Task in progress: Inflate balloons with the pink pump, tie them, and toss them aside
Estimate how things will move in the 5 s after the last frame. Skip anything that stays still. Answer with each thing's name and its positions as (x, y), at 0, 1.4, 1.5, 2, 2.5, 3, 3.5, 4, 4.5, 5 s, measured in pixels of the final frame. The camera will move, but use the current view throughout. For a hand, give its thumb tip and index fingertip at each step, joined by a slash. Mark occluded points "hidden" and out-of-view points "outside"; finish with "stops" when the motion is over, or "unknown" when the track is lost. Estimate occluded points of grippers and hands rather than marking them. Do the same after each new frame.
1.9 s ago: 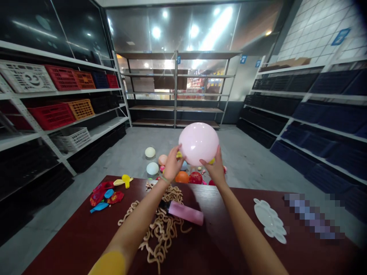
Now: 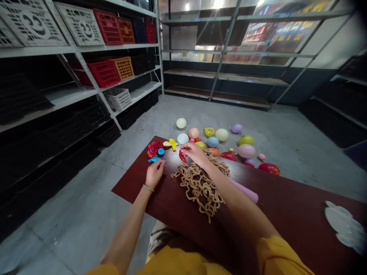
red balloon with gold print: (183, 156) (196, 169) (196, 165) (194, 158) (196, 161) (196, 162) (201, 161) (178, 144) (187, 154) (189, 155)
pink hand pump: (241, 190) (225, 182) (227, 183) (225, 193) (221, 192) (217, 189) (221, 192) (226, 215) (214, 207) (214, 207)
left hand: (166, 162)/(168, 162) (196, 167)/(197, 163) (194, 165)/(196, 160) (192, 155)/(195, 151) (198, 159)/(197, 155) (195, 160)/(201, 164) (199, 158)/(202, 163) (182, 149)/(184, 154) (190, 158)/(191, 164) (193, 162)/(193, 167)
right hand: (181, 150)/(180, 150) (229, 189)/(227, 176) (231, 190)/(230, 177) (226, 204)/(226, 185) (224, 202)/(224, 185) (219, 199)/(221, 183) (221, 204)/(223, 186) (229, 228)/(229, 206) (217, 219)/(218, 198) (217, 218)/(217, 198)

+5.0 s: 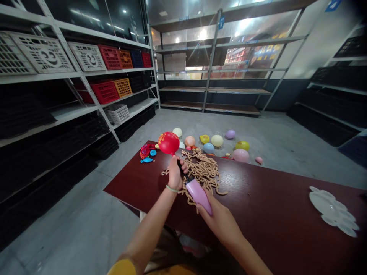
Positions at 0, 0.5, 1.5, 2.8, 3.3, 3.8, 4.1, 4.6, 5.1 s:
red balloon with gold print: (169, 143) (161, 142) (157, 140) (164, 148) (158, 149) (149, 142) (158, 143) (161, 136) (168, 142)
pink hand pump: (197, 192) (205, 211) (201, 197) (200, 197) (200, 194) (206, 203) (203, 194) (209, 201) (199, 189)
left hand: (177, 154)/(178, 159) (168, 148)/(169, 152) (168, 148)/(170, 152) (172, 155)/(174, 159) (172, 156)/(173, 161) (163, 148)/(165, 153) (170, 152)/(171, 156) (172, 150)/(174, 155) (179, 155)/(180, 160)
right hand: (201, 205)/(201, 186) (211, 228)/(209, 204) (207, 210)/(205, 189) (206, 211)/(204, 188) (204, 205)/(202, 185) (212, 217)/(209, 192) (208, 204)/(205, 184) (215, 215)/(212, 191) (204, 201)/(203, 181)

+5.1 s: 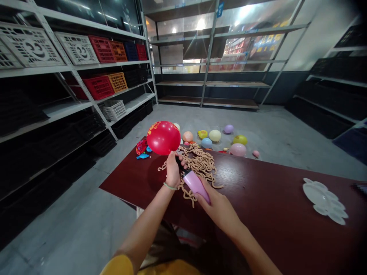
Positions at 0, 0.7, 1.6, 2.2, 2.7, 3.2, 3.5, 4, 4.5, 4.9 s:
red balloon with gold print: (163, 137) (153, 138) (150, 135) (140, 132) (171, 131) (150, 136) (172, 133) (151, 141) (168, 137) (146, 134)
pink hand pump: (195, 184) (198, 192) (198, 190) (202, 200) (191, 187) (211, 204) (194, 187) (211, 209) (190, 188) (212, 208)
left hand: (175, 151)/(176, 155) (165, 146)/(167, 150) (165, 145)/(167, 149) (159, 143)/(161, 148) (172, 151)/(175, 157) (169, 145)/(171, 150) (178, 152)/(180, 158) (167, 148)/(169, 153) (171, 153)/(173, 158) (168, 147)/(169, 151)
right hand: (199, 196)/(199, 176) (203, 203)/(201, 183) (204, 202)/(202, 180) (209, 214)/(206, 190) (195, 199)/(196, 178) (217, 216)/(213, 193) (199, 197)/(199, 179) (217, 223)/(214, 198) (195, 200)/(195, 178) (219, 222)/(215, 197)

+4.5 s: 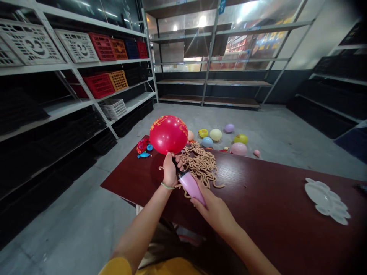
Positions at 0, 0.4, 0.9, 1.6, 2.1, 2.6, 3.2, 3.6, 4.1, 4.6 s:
red balloon with gold print: (169, 135) (146, 133) (169, 131) (161, 134) (163, 131) (163, 131) (142, 132) (168, 124) (221, 144) (226, 147)
pink hand pump: (191, 186) (213, 207) (191, 187) (195, 187) (209, 199) (210, 174) (196, 163) (198, 163) (200, 166) (200, 166)
left hand: (172, 151)/(174, 156) (169, 145)/(170, 150) (173, 150)/(176, 155) (175, 152)/(177, 158) (172, 148)/(175, 154) (168, 151)/(171, 154) (168, 153)/(169, 158) (174, 150)/(175, 159) (206, 158)/(201, 167) (202, 159)/(197, 169)
right hand: (196, 198)/(196, 177) (220, 221)/(216, 196) (197, 199)/(198, 177) (200, 197)/(199, 177) (217, 211)/(215, 188) (221, 184)/(214, 171) (204, 170)/(198, 160) (209, 167)/(207, 153) (204, 163)/(200, 146) (206, 159)/(203, 156)

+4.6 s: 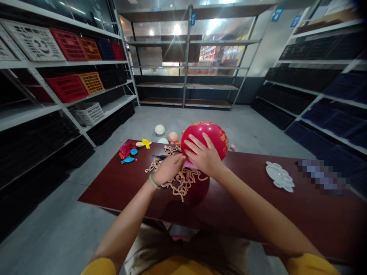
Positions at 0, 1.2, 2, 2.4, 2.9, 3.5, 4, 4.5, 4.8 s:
red balloon with gold print: (205, 143) (152, 122) (173, 135) (177, 129) (203, 149) (203, 147) (199, 143) (188, 123) (185, 132)
short piece of beige string: hidden hidden (186, 163) (190, 135) (175, 144) (179, 148) (184, 152) stops
left hand: (185, 156)/(182, 166) (147, 145)/(147, 148) (155, 146)/(155, 148) (171, 148)/(170, 150) (179, 153)/(180, 156) (179, 148)/(178, 151) stops
right hand: (189, 155)/(186, 153) (174, 170)/(173, 169) (187, 159)/(187, 161) (189, 121)/(190, 130) (179, 141)/(181, 145) (182, 145)/(183, 149) (191, 150)/(188, 149) (185, 159)/(188, 155) (191, 161)/(189, 162)

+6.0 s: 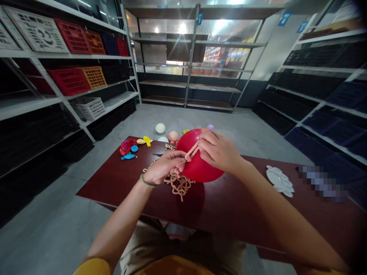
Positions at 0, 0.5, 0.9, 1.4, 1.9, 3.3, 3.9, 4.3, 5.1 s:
red balloon with gold print: (200, 156) (206, 164) (213, 191) (201, 149) (196, 135) (192, 138) (194, 132) (206, 140) (196, 151)
short piece of beige string: (192, 150) (193, 159) (186, 158) (186, 152) (185, 152) (180, 157) (183, 159) (184, 161) (185, 165)
left hand: (188, 161)/(190, 161) (192, 163)/(188, 172) (193, 161)/(189, 176) (183, 151)/(185, 157) (185, 152)/(182, 155) (185, 162)/(181, 163) (185, 156)/(183, 155) (183, 157)/(182, 155) (183, 161)/(180, 159)
right hand: (201, 148)/(200, 150) (196, 151)/(195, 155) (185, 152)/(186, 154) (196, 149)/(195, 151) (196, 156)/(194, 155) (189, 162)/(190, 163) (191, 158)/(191, 158) (191, 151)/(191, 153) (187, 156)/(189, 161)

